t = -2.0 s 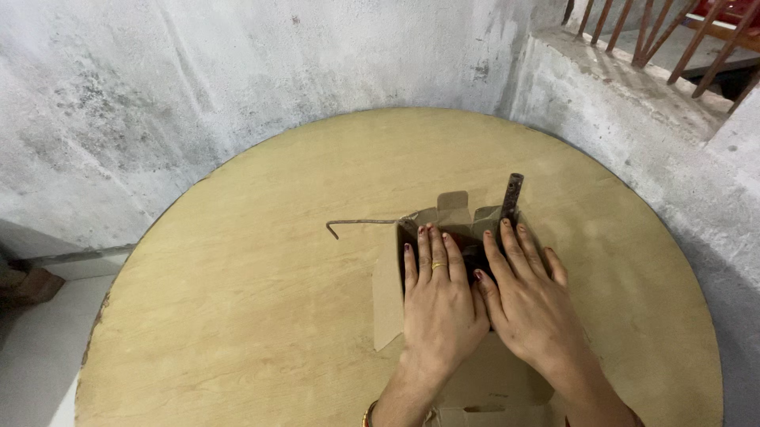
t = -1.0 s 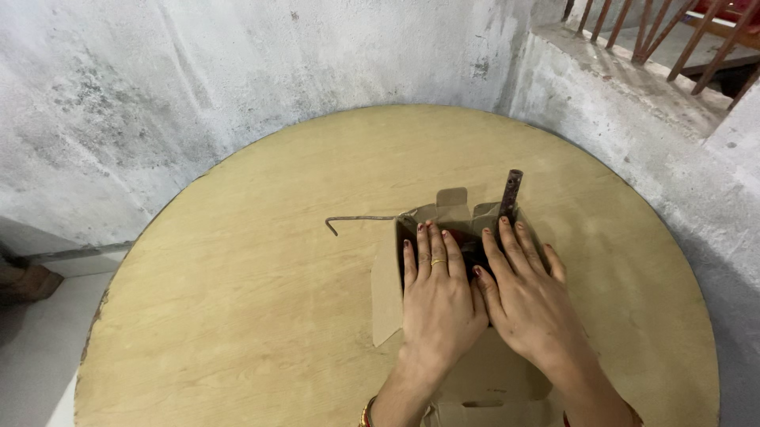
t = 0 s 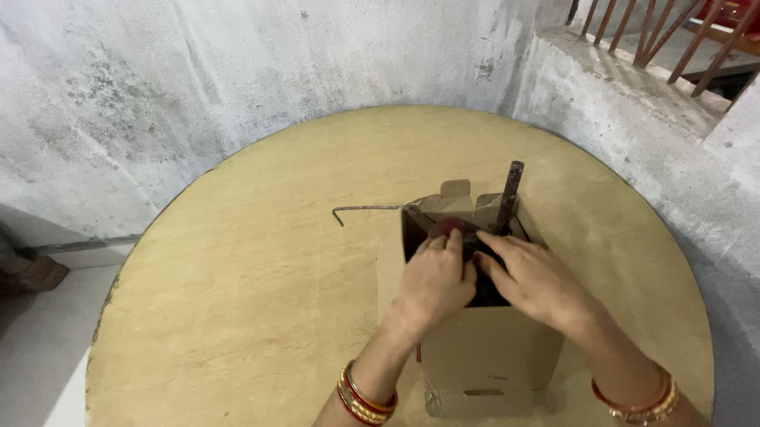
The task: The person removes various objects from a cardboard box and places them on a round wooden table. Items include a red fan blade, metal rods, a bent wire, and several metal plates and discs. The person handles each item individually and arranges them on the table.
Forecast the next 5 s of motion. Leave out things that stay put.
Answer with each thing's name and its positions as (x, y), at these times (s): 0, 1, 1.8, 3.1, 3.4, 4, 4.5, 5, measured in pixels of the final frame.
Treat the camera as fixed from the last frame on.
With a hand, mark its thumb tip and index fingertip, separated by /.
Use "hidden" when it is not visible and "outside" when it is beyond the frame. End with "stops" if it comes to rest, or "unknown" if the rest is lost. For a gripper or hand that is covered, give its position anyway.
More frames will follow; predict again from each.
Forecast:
red three-blade fan: (450, 231) (459, 264) (473, 251) (310, 273) (300, 290) (310, 311) (303, 321) (288, 335)
left hand: (468, 261)/(453, 228) (436, 239)/(440, 232) (440, 221)/(445, 215) (291, 269)/(304, 252) (285, 284)/(297, 270) (289, 306)/(300, 296) (290, 302)/(301, 289) (285, 286)/(287, 259)
right hand: (482, 257)/(483, 233) (480, 228)/(472, 220) (506, 202)/(493, 198) (355, 203)/(345, 194) (347, 235)/(339, 219) (360, 284)/(346, 261) (355, 291)/(342, 266) (344, 294)/(333, 267)

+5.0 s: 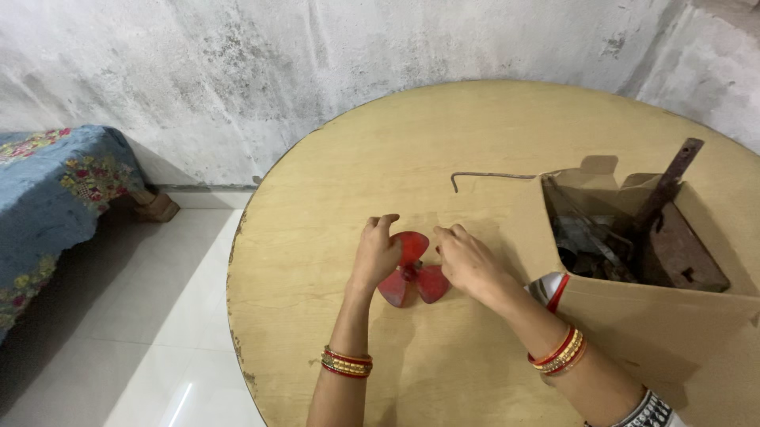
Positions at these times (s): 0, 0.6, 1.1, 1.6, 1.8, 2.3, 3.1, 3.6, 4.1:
rusty metal pipe: (654, 204) (654, 204) (654, 204) (654, 204) (654, 204) (654, 204) (647, 209) (651, 209) (671, 213)
left hand: (391, 239)/(394, 214) (440, 228)/(442, 200) (492, 224)/(501, 194) (562, 212)/(578, 184) (579, 215)/(596, 189) (603, 218)/(611, 196) (616, 189)/(618, 164) (623, 193)/(628, 169) (647, 195)/(658, 172)
right hand: (449, 254)/(439, 227) (460, 252)/(449, 219) (525, 245)/(514, 214) (609, 238)/(596, 206) (635, 231)/(623, 203) (661, 224)/(643, 199) (653, 190)/(668, 159) (642, 181)/(672, 160) (675, 183)/(702, 173)

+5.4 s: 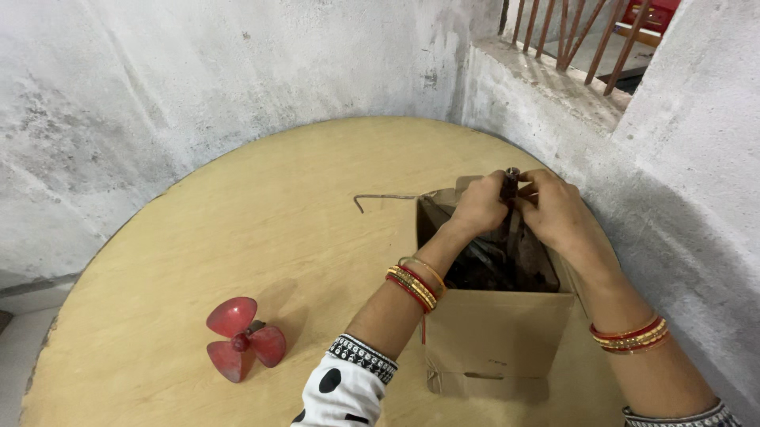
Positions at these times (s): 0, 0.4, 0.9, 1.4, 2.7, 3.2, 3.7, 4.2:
rusty metal pipe: (507, 217) (504, 209) (493, 199) (469, 195) (230, 304) (270, 328) (311, 325) (315, 323)
left hand: (504, 201)/(503, 185) (499, 190)/(503, 170) (489, 180)/(494, 157) (464, 182)/(477, 149) (277, 290)/(277, 271) (303, 322)/(303, 310) (325, 381)/(329, 375) (327, 383)/(337, 372)
right hand: (520, 199)/(525, 182) (519, 211)/(512, 194) (508, 205)/(503, 190) (487, 198)/(481, 178) (303, 278)/(295, 271) (327, 299)/(314, 288) (359, 317)/(338, 302) (352, 312)/(337, 301)

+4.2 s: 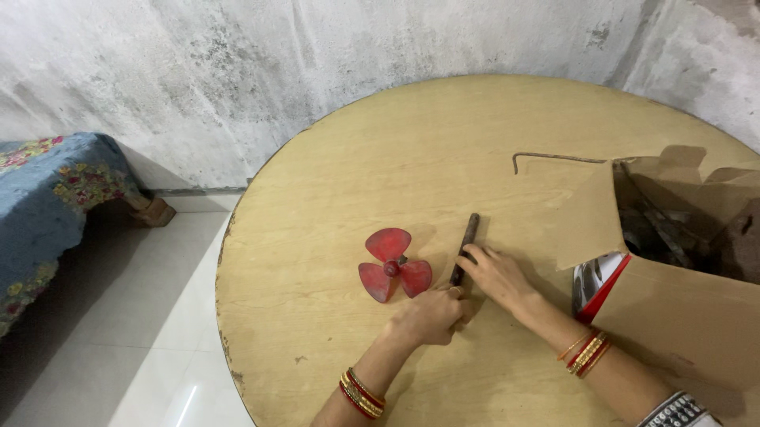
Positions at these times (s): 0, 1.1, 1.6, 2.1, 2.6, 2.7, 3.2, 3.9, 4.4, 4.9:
rusty metal pipe: (460, 267) (475, 260) stops
bent metal wire: (606, 161) (606, 161) (606, 161) (606, 161) (606, 161) (606, 161) (606, 161) (605, 160) (606, 152) (672, 142)
left hand: (452, 328)/(463, 320) (464, 290)/(461, 248) (491, 282)/(491, 232) (577, 248)/(587, 199) (632, 210)/(637, 174) (624, 204)/(631, 175) (614, 185)/(612, 172) (616, 189)/(621, 173) (615, 184)/(617, 172) (630, 165)/(633, 150)
right hand: (476, 270)/(462, 257) (472, 272)/(473, 250) (511, 278)/(500, 258) (645, 245)/(617, 220) (694, 213)/(679, 200) (688, 205)/(676, 192) (658, 219)/(646, 209) (633, 226)/(620, 199) (653, 219)/(636, 208) (665, 200)/(639, 176)

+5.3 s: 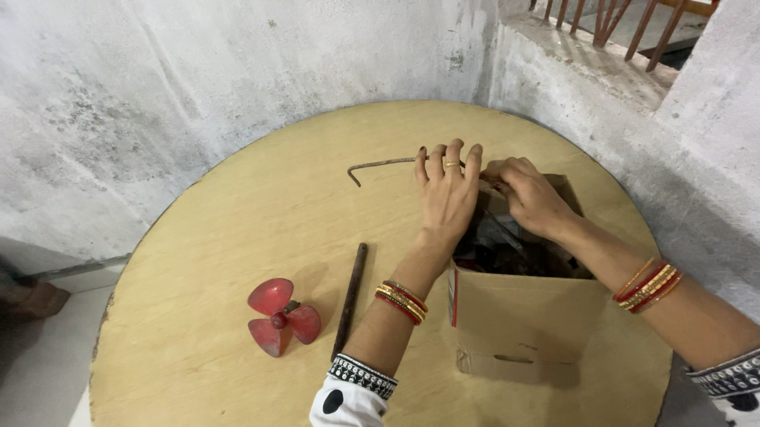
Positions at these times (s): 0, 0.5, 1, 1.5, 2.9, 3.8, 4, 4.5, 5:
bent metal wire: (465, 166) (461, 184) (440, 203) (418, 223) (289, 269) (300, 287) (301, 290) (308, 289) (316, 291)
left hand: (472, 169)/(474, 146) (456, 193)/(462, 176) (416, 211)/(426, 178) (394, 228)/(404, 188) (300, 272)/(304, 246) (314, 294)/(324, 274) (322, 300)/(327, 279) (339, 309)/(333, 284) (364, 319)/(343, 289)
right hand: (507, 187)/(487, 175) (508, 185)/(481, 178) (498, 194)/(469, 186) (469, 215)/(452, 203) (356, 234)/(331, 231) (355, 256)/(339, 254) (356, 258)/(341, 260) (357, 262)/(345, 262) (363, 271)/(354, 271)

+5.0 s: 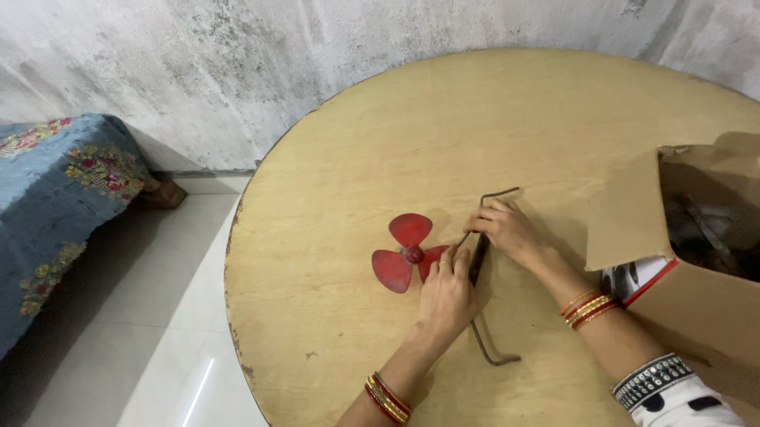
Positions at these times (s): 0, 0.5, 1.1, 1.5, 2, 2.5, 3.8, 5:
bent metal wire: (458, 243) (461, 248) (466, 247) (491, 237) (581, 230) stops
left hand: (480, 282)/(463, 246) (471, 293)/(465, 257) (472, 280)/(456, 265) (483, 261)/(472, 236) (537, 250)/(518, 206) (645, 235)/(638, 185) (651, 210)/(647, 204) (706, 213)/(713, 181)
right hand: (477, 231)/(468, 229) (488, 240)/(466, 234) (479, 242)/(465, 230) (500, 244)/(485, 226) (572, 246)/(557, 216) (709, 219)/(691, 187) (680, 238)/(682, 235) (741, 221)/(715, 206)

